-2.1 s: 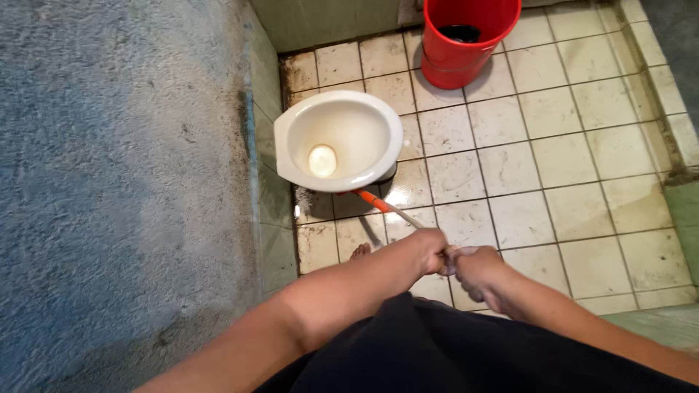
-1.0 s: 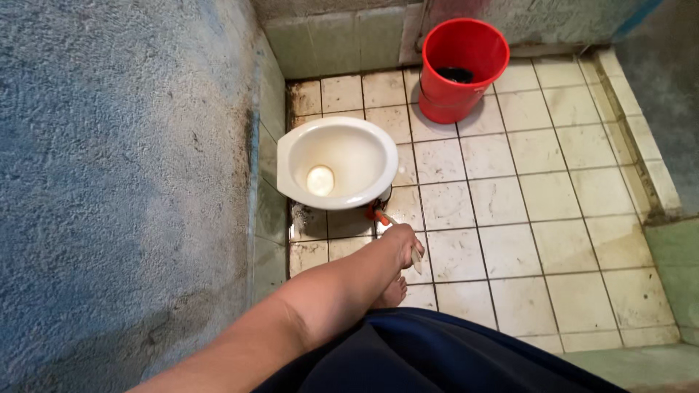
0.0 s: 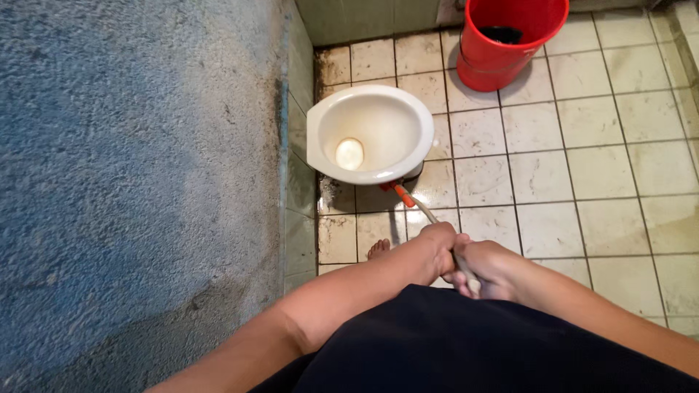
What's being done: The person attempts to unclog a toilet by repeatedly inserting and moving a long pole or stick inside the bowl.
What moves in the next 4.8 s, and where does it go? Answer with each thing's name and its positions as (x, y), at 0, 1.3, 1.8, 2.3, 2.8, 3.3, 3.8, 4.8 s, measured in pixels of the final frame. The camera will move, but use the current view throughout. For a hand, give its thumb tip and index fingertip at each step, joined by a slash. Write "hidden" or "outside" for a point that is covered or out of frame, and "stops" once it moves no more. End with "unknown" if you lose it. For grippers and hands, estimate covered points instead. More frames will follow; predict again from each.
orange brush with long wooden handle: (427, 213) (438, 190) (447, 188) (452, 191) (425, 205) (458, 208) (455, 253) (430, 235)
left hand: (448, 236)/(458, 240) (468, 214)/(479, 216) (474, 217)/(483, 219) (486, 217)/(492, 213) (459, 221)/(462, 220) (504, 240)/(514, 243) (434, 235)/(451, 246) (407, 210)/(414, 213)
right hand: (457, 241)/(448, 265) (475, 218)/(473, 218) (490, 221)/(482, 221) (495, 225)/(492, 228) (468, 229)/(464, 231) (520, 252)/(519, 268) (557, 299)/(538, 308) (500, 288)/(482, 266)

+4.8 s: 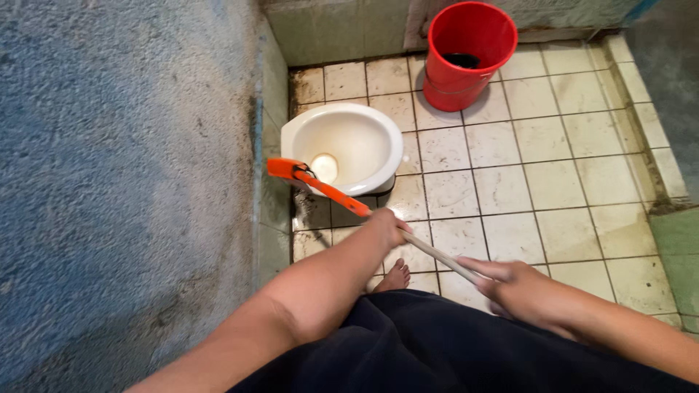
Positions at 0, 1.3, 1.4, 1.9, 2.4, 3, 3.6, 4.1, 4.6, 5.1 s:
orange brush with long wooden handle: (411, 239) (387, 205) (382, 201) (382, 177) (386, 183) (461, 207) (409, 134) (374, 104) (458, 3) (411, 75)
left hand: (390, 216)/(396, 219) (402, 217)/(413, 220) (400, 213)/(409, 215) (398, 191)/(401, 191) (400, 198)/(407, 201) (441, 223)/(450, 203) (407, 151)/(400, 152) (377, 131)/(369, 123) (448, 50)/(452, 47) (414, 105)/(401, 108)
right hand: (475, 285)/(459, 265) (437, 253)/(420, 236) (433, 248)/(417, 232) (423, 228)/(407, 208) (432, 231)/(418, 216) (518, 226)/(499, 220) (429, 125)/(425, 115) (382, 73)/(376, 72) outside (452, 29)/(449, 29)

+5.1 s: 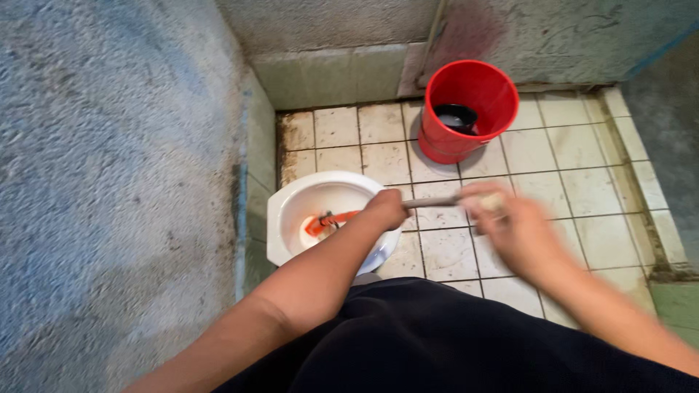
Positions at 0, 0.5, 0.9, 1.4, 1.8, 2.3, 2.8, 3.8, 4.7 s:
orange brush with long wooden handle: (413, 203) (407, 218) (463, 191) (469, 207) (378, 234) (476, 152) (468, 159) (431, 159) (368, 206)
left hand: (414, 214)/(399, 210) (413, 228)/(405, 225) (452, 195)/(424, 212) (470, 214)/(439, 234) (377, 241)/(373, 240) (473, 166)/(461, 175) (459, 171)/(454, 171) (445, 162)/(433, 164) (366, 217)/(368, 212)
right hand: (471, 205)/(465, 195) (464, 193)/(469, 194) (640, 115)/(603, 141) (639, 94)/(606, 123) (407, 216)/(399, 223) (599, 2)/(560, 51) (567, 30)/(542, 68) (469, 112)/(475, 109) (376, 185)/(372, 185)

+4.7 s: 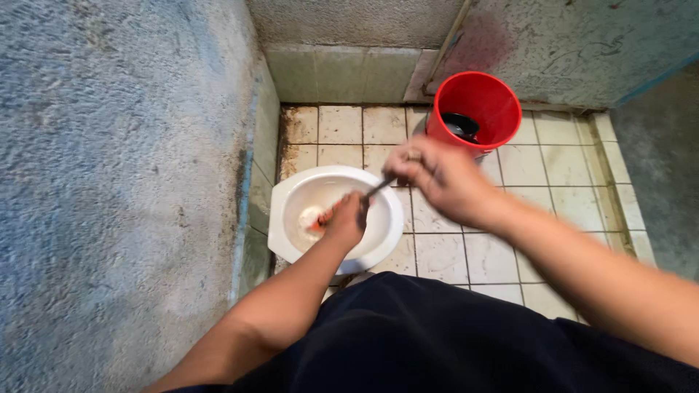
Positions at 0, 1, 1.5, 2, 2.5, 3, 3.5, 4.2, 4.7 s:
orange brush with long wooden handle: (372, 192) (367, 224) (417, 134) (386, 207) (413, 155) (374, 188) (392, 172) (373, 117) (434, 189)
left hand: (364, 205)/(366, 201) (369, 234)/(360, 227) (411, 147)/(405, 145) (388, 217)/(377, 219) (410, 169)/(400, 168) (375, 203)/(362, 199) (385, 193)/(369, 193) (376, 131)/(360, 135) (436, 211)/(422, 211)
right hand: (395, 166)/(389, 166) (401, 205)/(393, 207) (486, 72)/(480, 79) (449, 146)/(428, 167) (552, 93)/(524, 119) (456, 139)/(443, 149) (536, 76)/(504, 104) (447, 65)/(425, 60) (563, 73)/(554, 96)

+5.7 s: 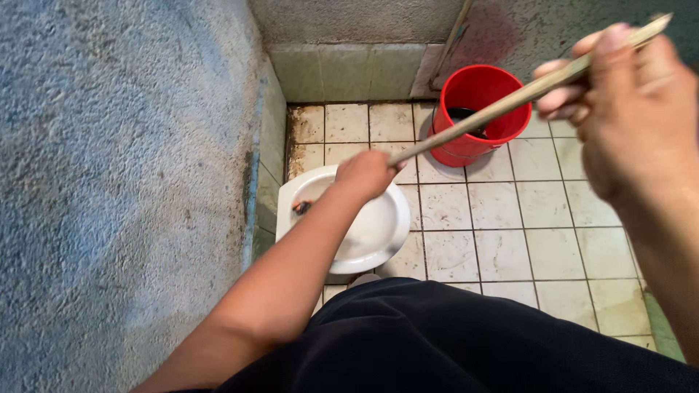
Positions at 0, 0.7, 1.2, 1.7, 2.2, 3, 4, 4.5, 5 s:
orange brush with long wooden handle: (415, 150) (382, 176) (375, 190) (398, 180) (351, 244) (420, 209) (436, 230) (428, 186) (400, 227)
left hand: (406, 168)/(394, 169) (373, 195)/(367, 194) (379, 199)/(366, 207) (391, 199)/(384, 199) (355, 248)/(349, 246) (421, 225)/(401, 227) (421, 236)/(408, 233) (408, 181)/(395, 186) (394, 236)/(388, 233)
right hand: (625, 37)/(592, 51) (491, 99)/(487, 101) (458, 125)/(443, 127) (516, 77)/(500, 87) (377, 246)/(368, 237) (646, 88)/(632, 85) (683, 160)/(658, 154) (629, 234)/(625, 218) (458, 230)/(446, 223)

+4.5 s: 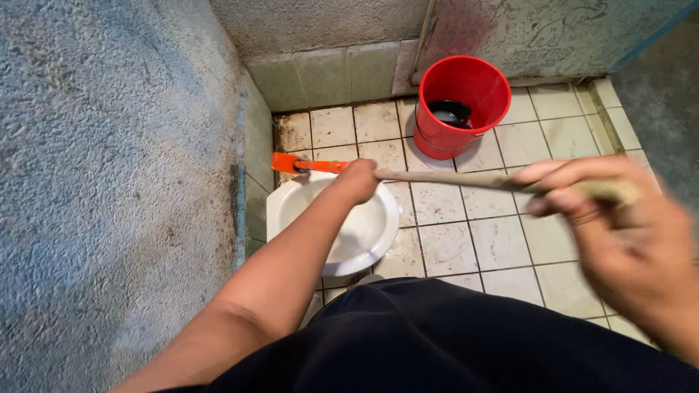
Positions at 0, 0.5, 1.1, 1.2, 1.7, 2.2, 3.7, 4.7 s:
orange brush with long wooden handle: (393, 175) (376, 219) (385, 166) (415, 160) (415, 234) (427, 221) (406, 227) (357, 222)
left hand: (383, 174)/(371, 180) (377, 230)/(372, 227) (388, 175)/(374, 167) (418, 167)/(410, 161) (407, 250)/(401, 239) (422, 236)/(416, 228) (410, 240)/(396, 240) (362, 231)/(354, 228)
right hand: (563, 196)/(558, 182) (420, 214)/(407, 208) (437, 158)/(421, 142) (510, 140)/(501, 127) (503, 189)/(497, 194) (520, 144)/(514, 149) (500, 163)/(479, 177) (393, 193)/(387, 198)

